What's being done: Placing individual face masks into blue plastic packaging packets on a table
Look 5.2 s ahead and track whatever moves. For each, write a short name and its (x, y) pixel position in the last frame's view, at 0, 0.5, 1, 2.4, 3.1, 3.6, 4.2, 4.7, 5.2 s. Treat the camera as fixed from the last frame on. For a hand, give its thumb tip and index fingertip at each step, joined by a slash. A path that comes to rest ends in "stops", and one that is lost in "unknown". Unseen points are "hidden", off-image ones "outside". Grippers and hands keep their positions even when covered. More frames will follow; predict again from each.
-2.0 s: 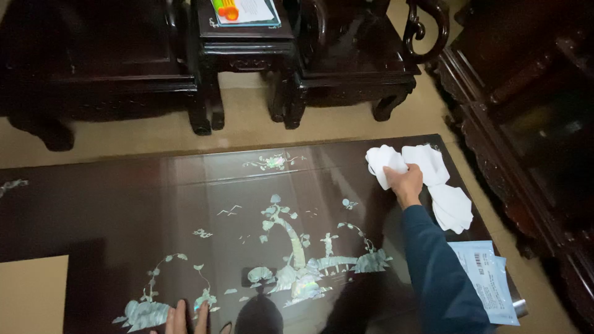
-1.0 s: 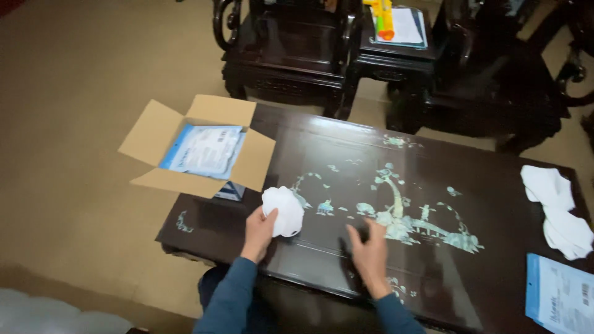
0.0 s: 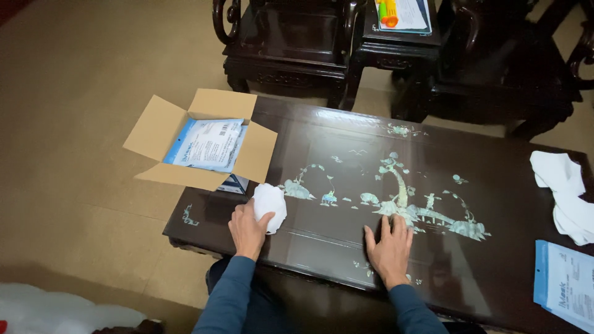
white folded face mask: hidden hidden (348, 226) (370, 213) (356, 237) (331, 220) stops
blue plastic mask packet: (568, 280) (568, 280) (568, 280) (568, 280) (568, 280) (568, 280) (568, 280) (583, 285) (576, 285)
left hand: (272, 214)/(252, 201) (275, 214)/(265, 210) (353, 226)/(347, 223) (365, 223)/(362, 219) (350, 216)/(354, 219) (339, 217)/(336, 195) (342, 229)/(343, 212) stops
right hand: (367, 230)/(384, 219) (368, 231)/(384, 219) (360, 226)/(360, 214) (370, 225)/(370, 225) (367, 229)/(368, 228) (341, 241)/(343, 227) (520, 267)/(558, 270) (562, 291)/(559, 302) (527, 298)/(558, 284)

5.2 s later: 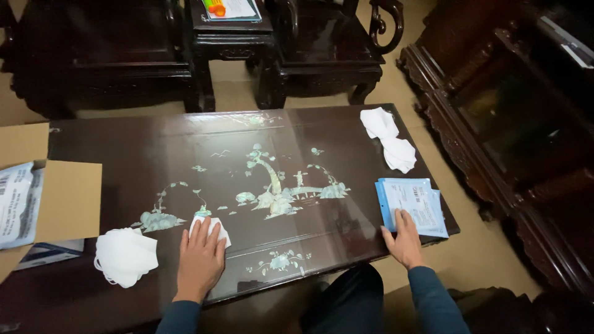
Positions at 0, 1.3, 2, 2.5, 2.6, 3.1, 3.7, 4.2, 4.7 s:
white folded face mask: (210, 236) (210, 236) (210, 236) (210, 236) (210, 236) (210, 233) (226, 236) (236, 254) (234, 244)
blue plastic mask packet: (407, 204) (282, 210) (285, 209) (278, 206) (276, 209) (278, 216) stops
left hand: (223, 242)/(219, 224) (221, 241)/(224, 225) (258, 223)/(248, 213) (266, 228)/(259, 224) (262, 230)/(256, 224) (216, 237)/(191, 229) (214, 246)/(210, 248) (229, 257)/(231, 256) (235, 232)/(233, 236)
right hand: (384, 229)/(398, 209) (265, 252)/(270, 232) (267, 233)/(271, 232) (269, 231)/(275, 232) (273, 229)/(275, 224) (259, 240)/(256, 235) (249, 239)/(253, 223) (243, 250)/(243, 235) (257, 237)/(261, 224)

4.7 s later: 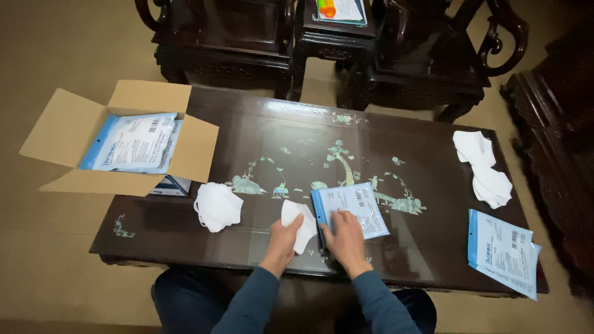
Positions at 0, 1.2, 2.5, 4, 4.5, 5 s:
white folded face mask: (299, 225) (314, 221) hidden hidden hidden hidden
blue plastic mask packet: (350, 212) (344, 214) (329, 217) (343, 208) stops
white folded face mask: hidden hidden hidden (211, 204) (275, 221) (296, 241)
left hand: (308, 213)/(303, 217) (316, 215)/(321, 221) (320, 212)/(317, 213) (232, 216)/(221, 199) (253, 211)/(256, 208) (287, 224)/(286, 224)
right hand: (324, 225)/(331, 214) (326, 227)/(326, 227) (347, 222)/(348, 218) (343, 217)/(346, 201) (315, 223)/(317, 210) (305, 230)/(305, 229)

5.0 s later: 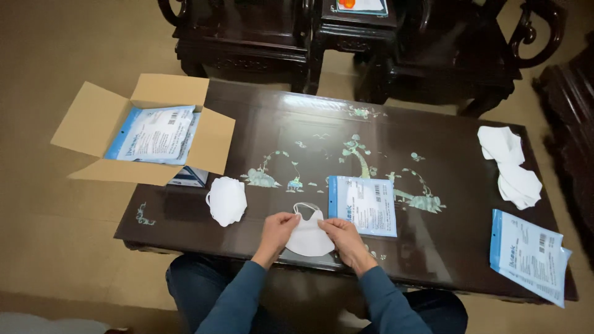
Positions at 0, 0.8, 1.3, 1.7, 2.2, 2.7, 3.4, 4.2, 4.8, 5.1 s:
blue plastic mask packet: (362, 206) (362, 206) (362, 206) (362, 206) (364, 204) (359, 203) (345, 207) (340, 209) (338, 217) (332, 219)
white folded face mask: (309, 236) (310, 240) (312, 234) (315, 223) (318, 213) (328, 212) (321, 218) (321, 210) hidden hidden
left hand: (301, 218)/(299, 218) (306, 236)/(304, 224) (303, 217)/(303, 208) (310, 211)/(312, 213) (320, 202)/(315, 208) (331, 207)/(329, 208) (324, 218)/(323, 220) (327, 209)/(334, 213) (319, 217)/(319, 217) (323, 216)/(320, 216)
right hand: (318, 225)/(318, 223) (316, 238)/(319, 224) (323, 224)/(321, 222) (328, 218)/(328, 219) (340, 214)/(347, 213) (347, 214)/(349, 214) (332, 221)/(332, 220) (325, 225)/(327, 224) (351, 213)/(355, 214) (346, 219)/(348, 218)

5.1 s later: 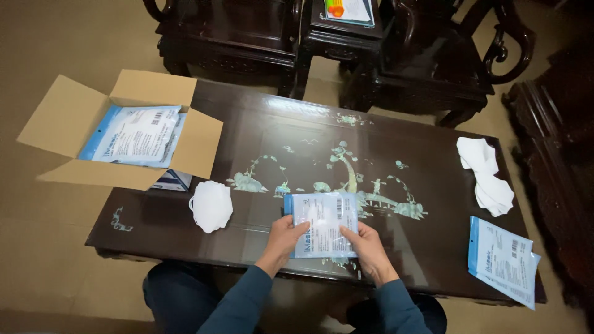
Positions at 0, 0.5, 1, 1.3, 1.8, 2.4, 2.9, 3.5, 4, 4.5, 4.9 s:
blue plastic mask packet: (321, 225) (321, 224) (320, 225) (314, 219) (334, 213) (359, 213) (363, 213) stops
white folded face mask: hidden hidden hidden hidden hidden hidden (212, 200) (212, 201) (294, 227) (296, 240) (299, 239)
left hand: (312, 223)/(308, 222) (310, 226)/(309, 225) (306, 224)/(302, 223) (306, 223)/(300, 201) (291, 222)/(289, 204) (225, 209)/(208, 194) (219, 210)/(208, 195) (211, 210)/(207, 198) (283, 218)/(284, 210) (286, 222)/(296, 224) (293, 225)/(288, 219)
right hand: (336, 226)/(337, 225) (335, 236)/(335, 226) (330, 236)/(337, 225) (318, 232)/(322, 214) (337, 226)/(339, 213) (358, 221)/(361, 215) (359, 222)/(364, 217) (361, 222)/(366, 215) (319, 228)/(319, 211) (308, 230)/(305, 228) (306, 224)/(310, 227)

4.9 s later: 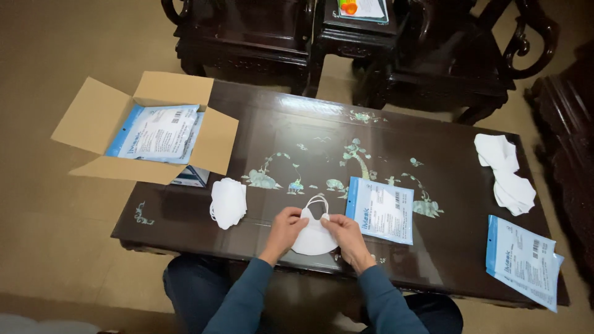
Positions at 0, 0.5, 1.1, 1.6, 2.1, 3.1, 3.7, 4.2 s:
blue plastic mask packet: (380, 211) (380, 211) (380, 211) (382, 208) (362, 215) (343, 222) (340, 222) (335, 220)
white folded face mask: (314, 235) (312, 239) (306, 220) (314, 222) (329, 218) hidden hidden hidden
left hand: (308, 220)/(303, 215) (312, 233)/(312, 222) (313, 213)/(313, 216) (322, 215)/(319, 221) (334, 217)/(329, 216) (336, 216)/(326, 214) (334, 218)/(328, 221) (328, 222)/(311, 207)
right hand: (321, 221)/(325, 223) (320, 233)/(322, 223) (344, 215)/(347, 216) (359, 211)/(363, 213) (348, 220)/(349, 223) (355, 216)/(359, 214) (346, 221)/(352, 218) (352, 220)/(367, 209)

